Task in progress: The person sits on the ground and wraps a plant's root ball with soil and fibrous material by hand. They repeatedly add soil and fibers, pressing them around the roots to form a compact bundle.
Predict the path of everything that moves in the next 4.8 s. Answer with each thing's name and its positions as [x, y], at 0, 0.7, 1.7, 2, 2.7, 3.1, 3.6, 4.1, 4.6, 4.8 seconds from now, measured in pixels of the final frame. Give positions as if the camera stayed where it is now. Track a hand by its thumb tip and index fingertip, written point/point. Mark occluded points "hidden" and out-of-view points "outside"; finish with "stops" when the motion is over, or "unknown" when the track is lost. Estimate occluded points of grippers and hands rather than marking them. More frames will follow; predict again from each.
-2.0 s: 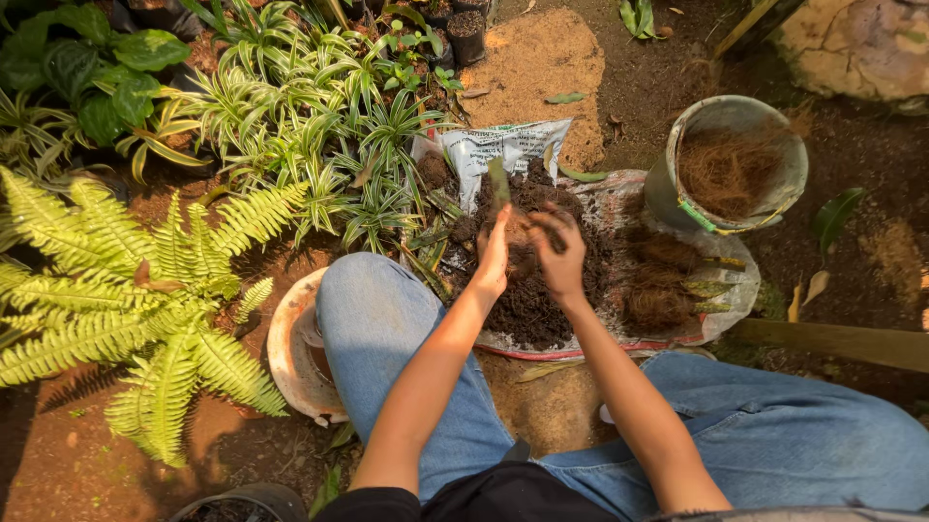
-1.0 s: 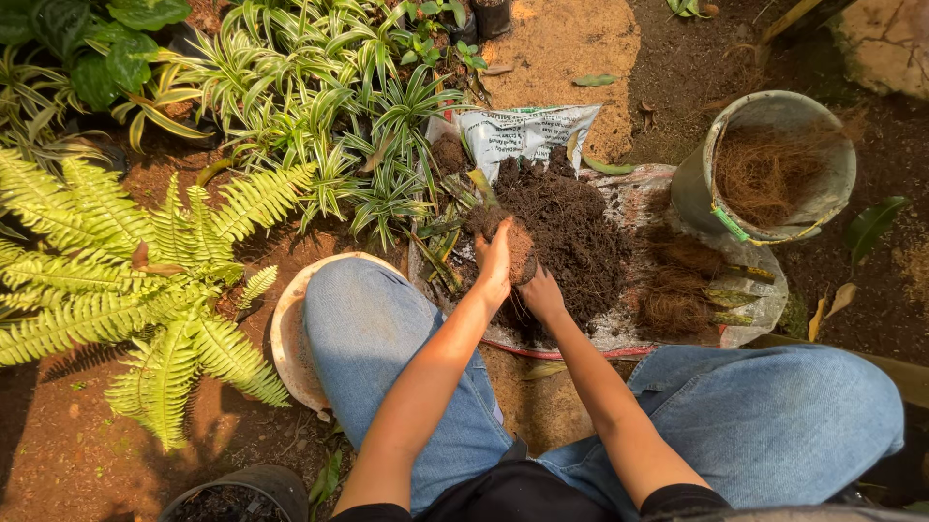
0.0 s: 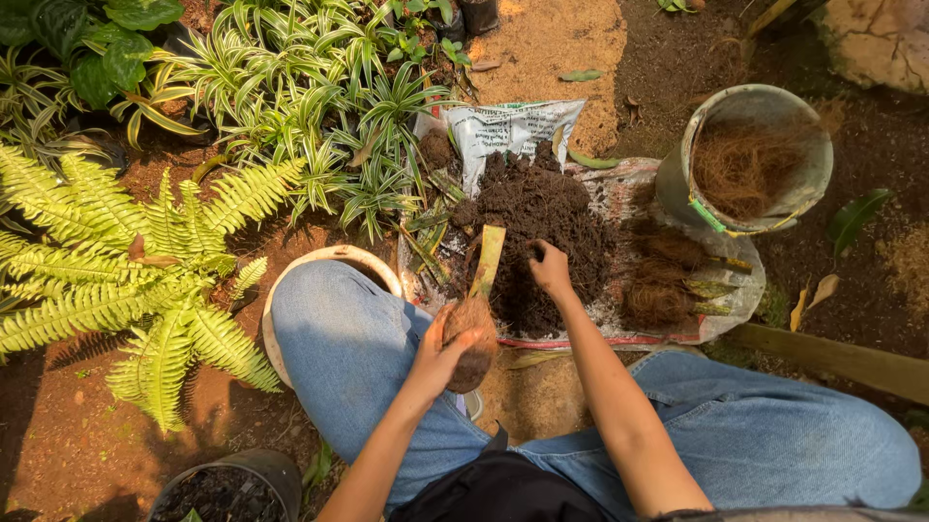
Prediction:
plant cutting with soil root ball: [470, 336] [500, 336] [525, 304] [498, 319] [514, 377] [513, 340] [516, 252] [526, 255] [537, 266] [538, 264]
left hand: [474, 330]/[460, 305] [483, 321]/[506, 319] [507, 279]/[525, 285] [491, 297]/[506, 305] [507, 361]/[530, 359] [497, 320]/[516, 321] [494, 226]/[512, 230] [505, 224]/[510, 218] [520, 226]/[534, 217] [525, 226]/[532, 218]
right hand: [533, 261]/[532, 243] [548, 246]/[548, 220] [532, 256]/[530, 245] [532, 268]/[531, 254] [526, 250]/[528, 232] [515, 256]/[515, 245] [570, 249]/[554, 221] [584, 266]/[564, 234] [558, 267]/[542, 241] [548, 265]/[546, 236]

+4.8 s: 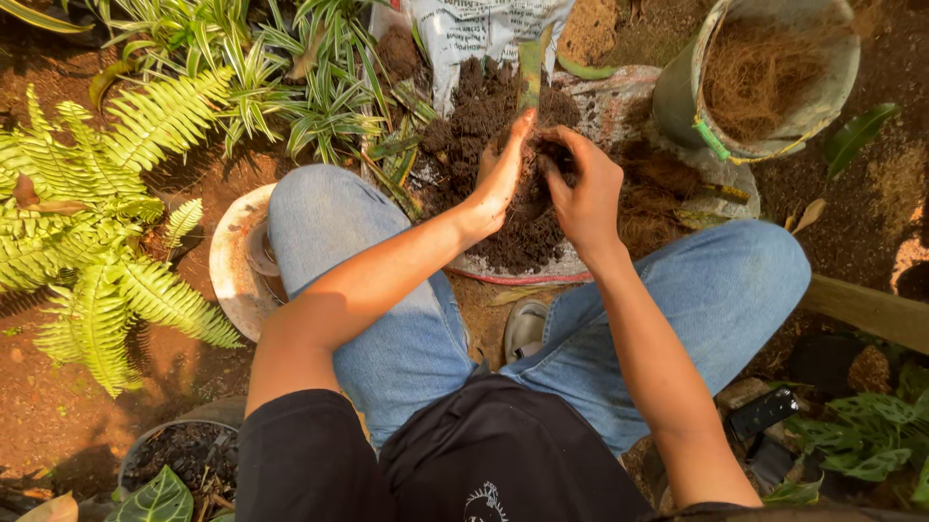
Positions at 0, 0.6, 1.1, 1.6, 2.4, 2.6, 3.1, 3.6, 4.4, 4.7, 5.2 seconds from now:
plant cutting with soil root ball: [534, 167] [535, 131] [553, 131] [544, 123] [543, 130] [541, 131] [549, 111] [536, 124] [549, 123] [541, 126] [481, 129]
left hand: [522, 119]/[528, 115] [517, 85]/[516, 83] [542, 98]/[496, 118] [530, 105]/[505, 104] [521, 91]/[501, 102] [527, 90]/[500, 98] [513, 72]/[518, 84] [499, 76]/[539, 84] [522, 88]/[550, 103] [516, 90]/[552, 101] [441, 88]/[479, 100]
right hand: [547, 165]/[549, 128] [551, 187]/[549, 162] [551, 159]/[602, 120] [543, 140]/[563, 115] [538, 149]/[559, 123] [533, 160]/[569, 111] [555, 133]/[582, 116] [542, 156]/[565, 110] [565, 151]/[572, 112] [539, 169]/[551, 117] [544, 187]/[554, 160]

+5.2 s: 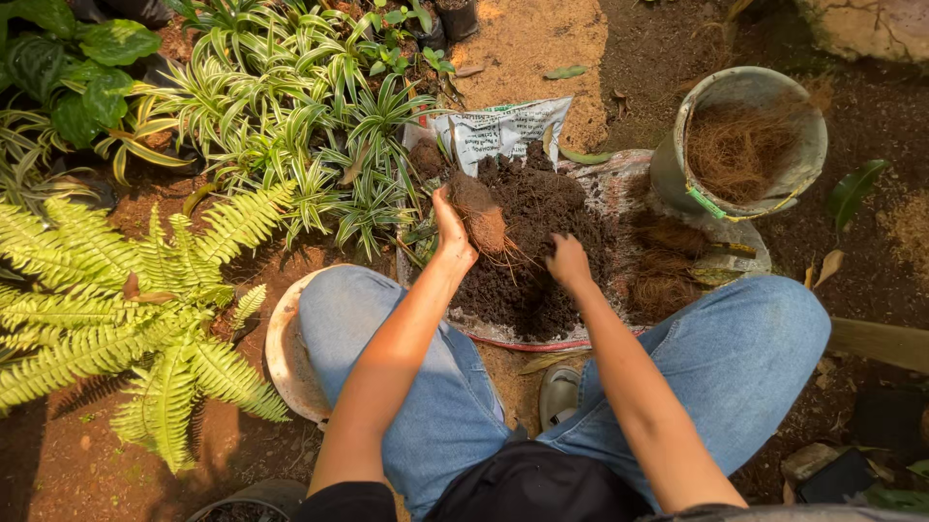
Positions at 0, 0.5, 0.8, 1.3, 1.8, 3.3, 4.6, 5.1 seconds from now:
plant cutting with soil root ball: [479, 215] [492, 202] [491, 206] [495, 209] [511, 211] [517, 229] [513, 219] [511, 220]
left hand: [441, 188]/[474, 192] [469, 180]/[489, 181] [470, 183]/[496, 186] [473, 186]/[483, 181] [486, 185]/[486, 180] [505, 210]/[513, 215] [504, 197]/[485, 198] [501, 196]/[481, 204]
right hand: [546, 255]/[552, 230] [535, 254]/[524, 236] [521, 270]/[525, 246] [529, 266]/[528, 257] [537, 264]/[542, 246] [529, 239]/[524, 220] [532, 225]/[524, 222] [531, 224]/[533, 226]

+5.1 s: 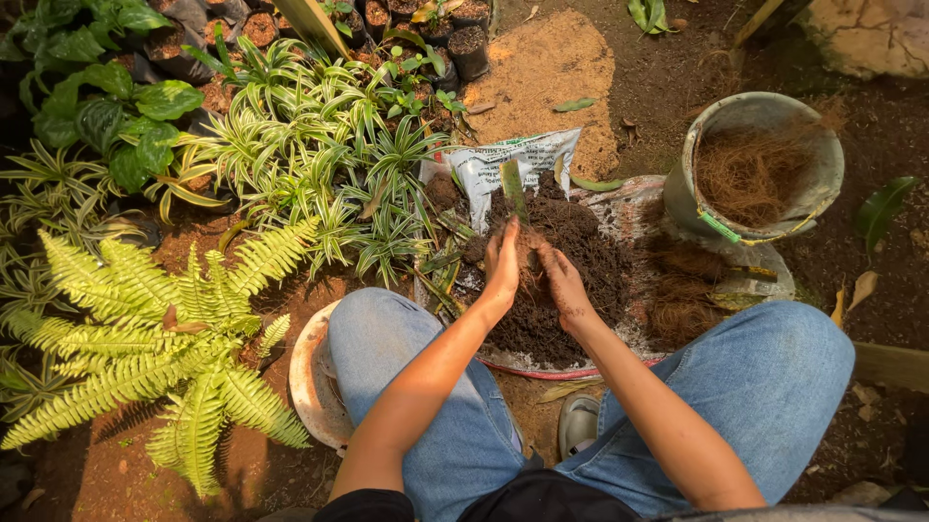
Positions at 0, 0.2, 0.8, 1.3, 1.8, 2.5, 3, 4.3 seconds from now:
plant cutting with soil root ball: [525, 246] [526, 247] [524, 251] [540, 247] [545, 241] [537, 240] [540, 239] [548, 244]
left hand: [514, 225]/[495, 232] [509, 218]/[515, 226] [488, 202]/[509, 203] [524, 215]/[505, 214] [549, 234]/[531, 207] [517, 209]/[534, 213] [524, 211]/[538, 201] [524, 217]/[534, 220]
right hand: [545, 250]/[547, 252] [544, 247]/[540, 240] [537, 279]/[542, 237] [570, 239]/[551, 235] [574, 235]/[558, 231] [538, 258]/[556, 225] [545, 260]/[556, 224] [563, 238]/[561, 223]

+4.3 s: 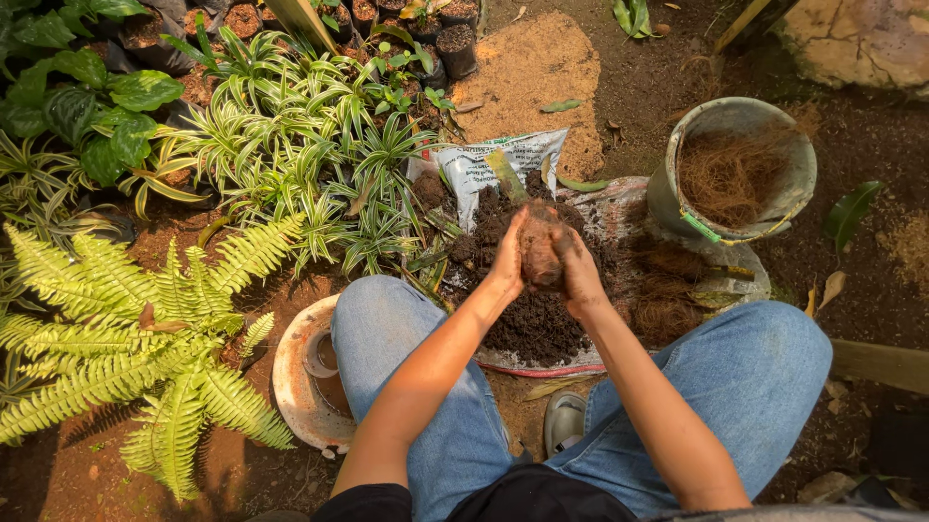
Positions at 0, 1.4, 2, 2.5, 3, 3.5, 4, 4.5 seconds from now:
plant cutting with soil root ball: [540, 242] [516, 242] [495, 245] [492, 246] [494, 244] [503, 248] [490, 258] [483, 264]
left hand: [517, 215]/[526, 219] [504, 217]/[520, 217] [467, 216]/[489, 220] [466, 215]/[487, 218] [463, 216]/[487, 216] [481, 214]/[506, 220] [466, 227]/[471, 238] [478, 238]/[462, 251]
right hand: [556, 236]/[553, 222] [531, 244]/[527, 220] [502, 274]/[520, 245] [500, 287]/[513, 270] [513, 267]/[523, 251] [543, 268]/[561, 261] [552, 261]/[562, 236] [555, 250]/[569, 225]

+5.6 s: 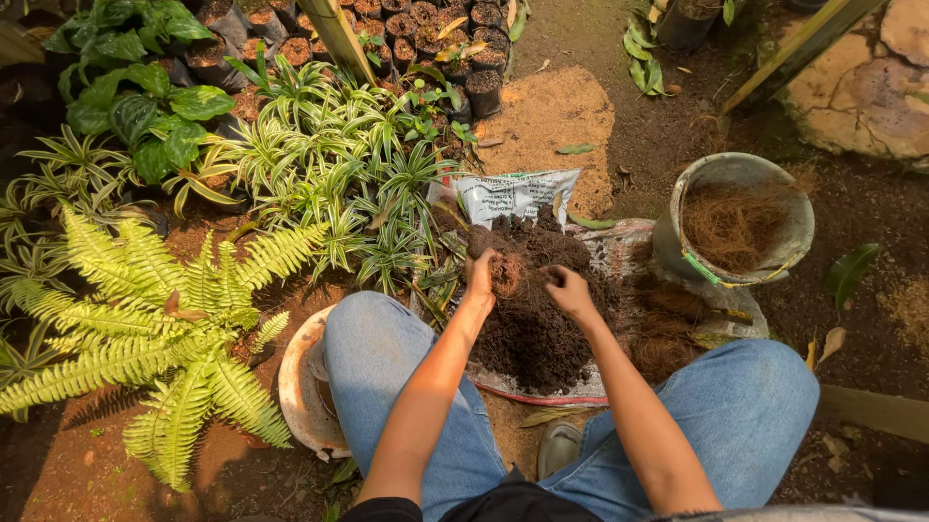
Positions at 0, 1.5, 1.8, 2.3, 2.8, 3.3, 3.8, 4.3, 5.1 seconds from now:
plant cutting with soil root ball: [501, 267] [512, 268] [518, 267] [530, 263] [517, 262] [525, 256] [527, 257] [526, 251] [539, 253]
left hand: [497, 253]/[494, 252] [501, 254]/[511, 254] [512, 261]/[504, 255] [516, 258]/[511, 256] [504, 240]/[509, 240] [504, 238]/[512, 232] [501, 239]/[511, 232] [501, 233]/[512, 234] [503, 238]/[520, 230]
right hand: [548, 283]/[546, 267] [573, 257]/[567, 248] [539, 272]/[540, 251] [555, 258]/[551, 249] [534, 271]/[540, 250] [530, 271]/[544, 251] [539, 278]/[549, 251] [542, 271]/[546, 249] [540, 264]/[545, 245]

